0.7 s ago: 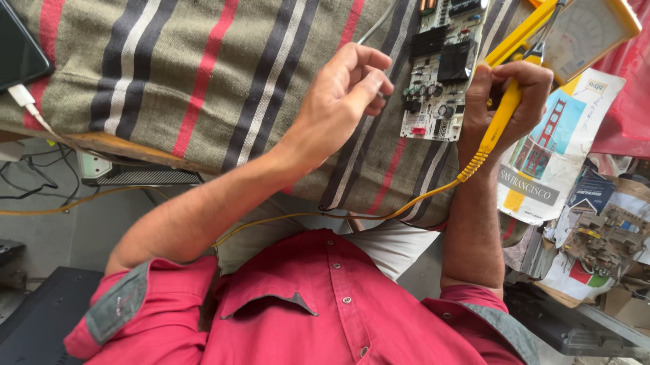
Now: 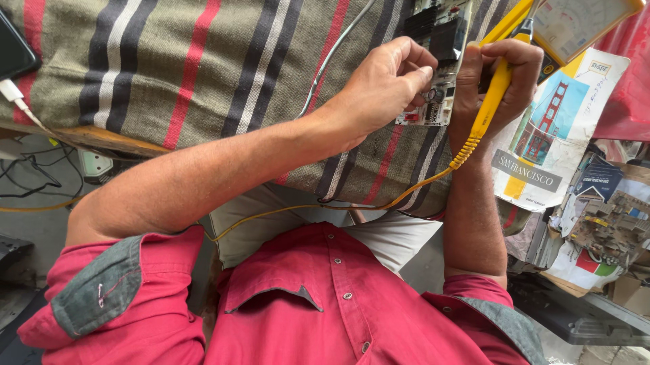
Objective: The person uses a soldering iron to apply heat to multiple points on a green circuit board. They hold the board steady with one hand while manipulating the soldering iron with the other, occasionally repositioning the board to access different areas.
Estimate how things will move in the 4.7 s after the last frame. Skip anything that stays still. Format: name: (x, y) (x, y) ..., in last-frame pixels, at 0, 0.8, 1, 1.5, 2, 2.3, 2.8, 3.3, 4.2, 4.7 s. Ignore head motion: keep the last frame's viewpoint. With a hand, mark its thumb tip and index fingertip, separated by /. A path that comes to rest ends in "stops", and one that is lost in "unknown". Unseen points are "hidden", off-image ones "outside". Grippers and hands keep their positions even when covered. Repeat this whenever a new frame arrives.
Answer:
green circuit board: (437, 53) (439, 56) (439, 56) (437, 55) (405, 40) (416, 21) (391, 33) (379, 40) (378, 43) (375, 46)
yellow soldering iron: (507, 69) (523, 70) (522, 69) (516, 71) (454, 82) (459, 87) (441, 92) (479, 155) (454, 156) (453, 154)
left hand: (429, 70)/(436, 66) (391, 42)/(403, 36) (397, 44)/(403, 37) (429, 36)/(407, 35) (411, 6)/(416, 28) outside/(422, 9) (364, 17)/(391, 40) outside/(387, 8) outside/(385, 20) outside/(375, 18)
right hand: (473, 47)/(489, 61) (492, 56)/(503, 61) (493, 53)/(504, 63) (486, 50)/(498, 60) (420, 61)/(435, 63) (423, 68)/(440, 72) (408, 94)/(422, 88) (517, 196)/(494, 133) (482, 156)/(449, 142) (476, 154)/(449, 144)

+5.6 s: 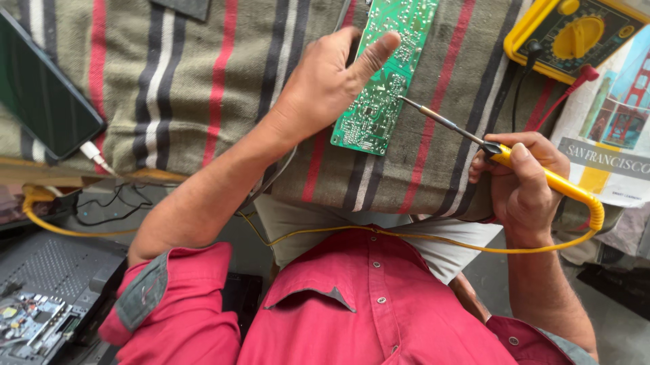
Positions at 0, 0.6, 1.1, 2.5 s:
green circuit board: (387, 73) (363, 73) stops
yellow soldering iron: (505, 157) (492, 154) stops
left hand: (392, 42)/(362, 64) (284, 20)/(264, 28) unknown
right hand: (524, 148)/(495, 145) (510, 147)/(484, 143) (508, 152)/(483, 146) (513, 157)/(489, 155)

